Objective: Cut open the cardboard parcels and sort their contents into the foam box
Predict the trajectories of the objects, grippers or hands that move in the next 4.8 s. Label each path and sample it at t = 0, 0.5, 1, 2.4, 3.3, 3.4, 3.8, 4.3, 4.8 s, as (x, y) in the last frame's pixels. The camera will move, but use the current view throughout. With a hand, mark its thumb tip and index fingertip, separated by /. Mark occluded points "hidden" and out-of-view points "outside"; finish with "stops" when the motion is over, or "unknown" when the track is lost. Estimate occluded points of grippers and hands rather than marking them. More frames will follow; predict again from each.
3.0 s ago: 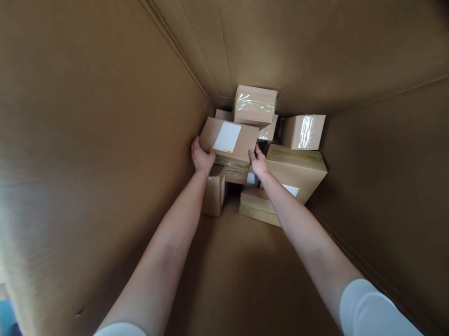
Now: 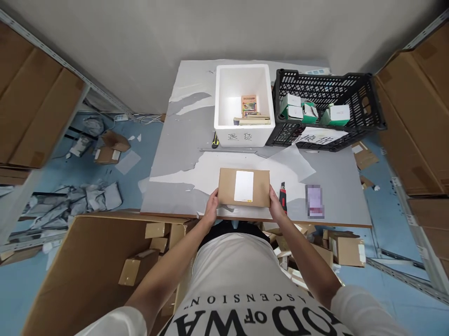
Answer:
left hand: (215, 196)/(219, 189) (221, 204)/(219, 190) (221, 205)/(224, 199) (215, 189)/(217, 188) (218, 196)/(218, 189) (218, 189)/(217, 185) (222, 187)/(221, 185) (223, 187)/(221, 185) (221, 208)/(221, 201)

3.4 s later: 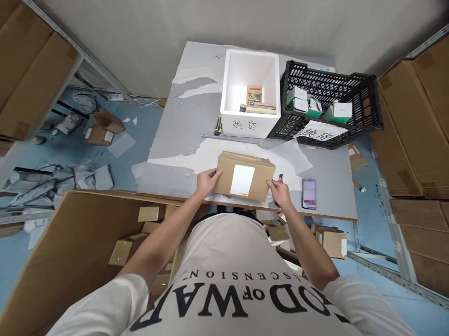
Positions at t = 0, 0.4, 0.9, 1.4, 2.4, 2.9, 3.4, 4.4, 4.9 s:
left hand: (220, 173)/(219, 170) (224, 172)/(223, 171) (224, 172)/(222, 171) (222, 193)/(221, 186) (219, 173)/(218, 174) (222, 174)/(220, 172) (214, 178)/(216, 174) (219, 171)/(219, 171) (222, 174)/(221, 172)

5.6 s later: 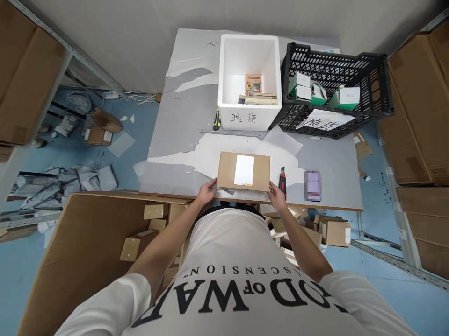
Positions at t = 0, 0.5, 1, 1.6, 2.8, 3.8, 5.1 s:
brown cardboard parcel with white label: (243, 172) (244, 171) (247, 173) (247, 162) stops
red and black utility knife: (282, 183) (282, 183) (282, 183) (282, 183) (257, 156) (229, 155) (295, 171)
left hand: (220, 187)/(219, 179) (222, 188)/(224, 187) (221, 174)/(221, 174) (229, 168)/(224, 161) (240, 189)/(236, 169) (240, 192)/(235, 169) (242, 182)/(236, 165)
right hand: (266, 190)/(268, 181) (262, 191)/(261, 187) (271, 178)/(270, 181) (269, 162)/(267, 167) (266, 163)/(261, 146) (248, 161)/(233, 159) (296, 180)/(296, 170)

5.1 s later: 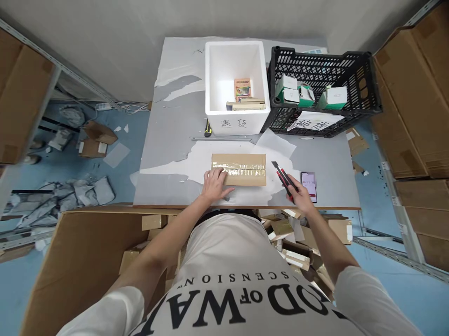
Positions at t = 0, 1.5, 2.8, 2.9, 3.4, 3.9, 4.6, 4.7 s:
red and black utility knife: (283, 178) (286, 189) (260, 150) (257, 147) (249, 145) (264, 187) (265, 188) (269, 179)
left hand: (234, 189)/(227, 172) (233, 183)/(226, 158) (214, 188)/(214, 185) (217, 192)/(216, 189) (221, 195)/(219, 194) (218, 157)/(216, 150) (220, 149)/(221, 149) (214, 153)/(216, 153)
right hand: (289, 185)/(288, 174) (288, 194)/(286, 189) (262, 149)/(263, 149) (258, 147)/(259, 146) (250, 144)/(250, 143) (267, 190)/(266, 188) (267, 188)/(266, 189) (271, 180)/(270, 180)

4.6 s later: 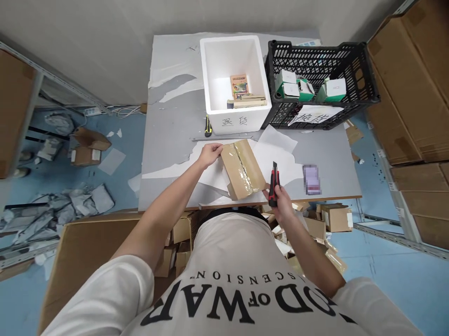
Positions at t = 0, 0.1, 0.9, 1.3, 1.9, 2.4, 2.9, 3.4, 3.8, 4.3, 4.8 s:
red and black utility knife: (274, 184) (276, 178) (274, 153) (296, 173) (287, 175) (290, 192) (283, 185) (278, 179) (278, 190) stops
left hand: (225, 148)/(225, 148) (220, 153)/(220, 152) (215, 180)/(211, 177) (235, 187)/(226, 156) (236, 188)/(227, 159) (236, 189)/(227, 159) (229, 177)/(226, 158) (225, 178)/(209, 159) (219, 187)/(217, 180) (217, 177)/(218, 178) (214, 179)/(216, 176)
right hand: (275, 184)/(273, 185) (278, 175)/(277, 176) (271, 152)/(270, 150) (280, 181)/(278, 173) (281, 187)/(277, 179) (291, 195)/(286, 187) unknown

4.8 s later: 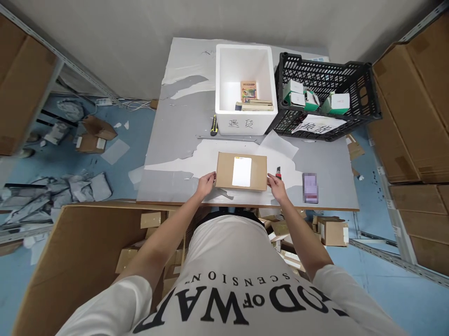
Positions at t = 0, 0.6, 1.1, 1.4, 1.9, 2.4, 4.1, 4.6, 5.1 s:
red and black utility knife: (279, 176) (279, 176) (279, 176) (279, 176) (280, 181) (264, 167) (295, 176) (315, 182) (309, 183)
left hand: (215, 176)/(217, 174) (218, 187)/(219, 184) (216, 170)/(215, 172) (218, 165)/(216, 169) (216, 164)/(216, 170) (230, 191)/(233, 180) (231, 183)/(234, 176) (233, 184)/(233, 175) (239, 186)/(235, 169)

